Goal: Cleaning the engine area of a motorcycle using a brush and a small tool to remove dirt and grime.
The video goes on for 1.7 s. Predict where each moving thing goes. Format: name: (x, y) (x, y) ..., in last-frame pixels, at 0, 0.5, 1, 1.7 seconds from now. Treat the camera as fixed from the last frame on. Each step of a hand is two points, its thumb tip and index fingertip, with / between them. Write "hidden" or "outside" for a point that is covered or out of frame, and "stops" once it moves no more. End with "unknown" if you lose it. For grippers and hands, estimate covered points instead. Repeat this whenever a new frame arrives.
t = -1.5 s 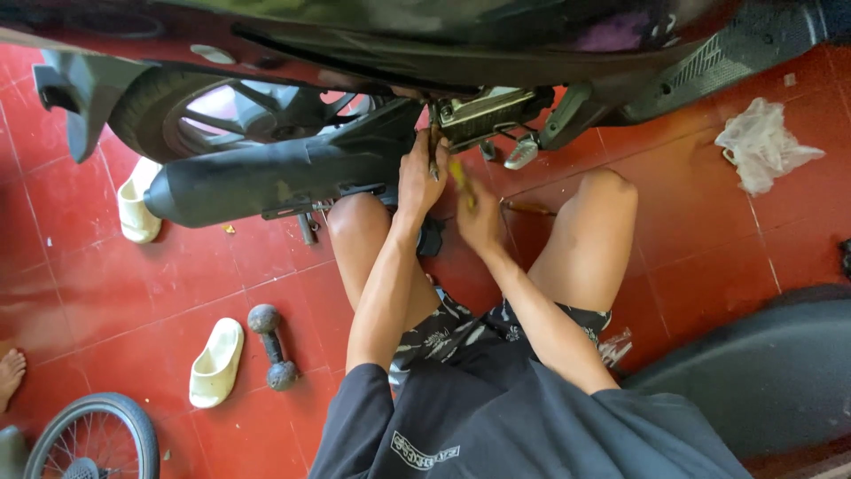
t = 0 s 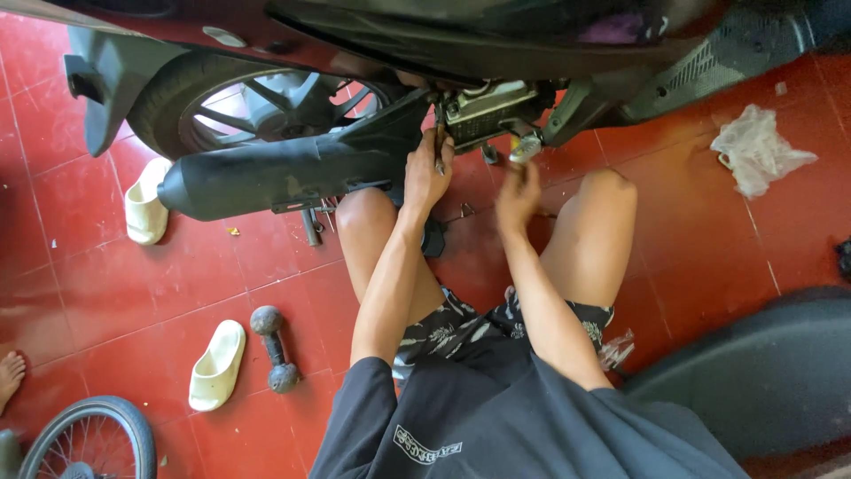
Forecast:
yellow-handled brush: (516, 154) (519, 170) (504, 167) (473, 185)
right hand: (512, 165)/(520, 155) (510, 170)/(517, 160) (499, 182)/(506, 167) (473, 200)/(472, 186)

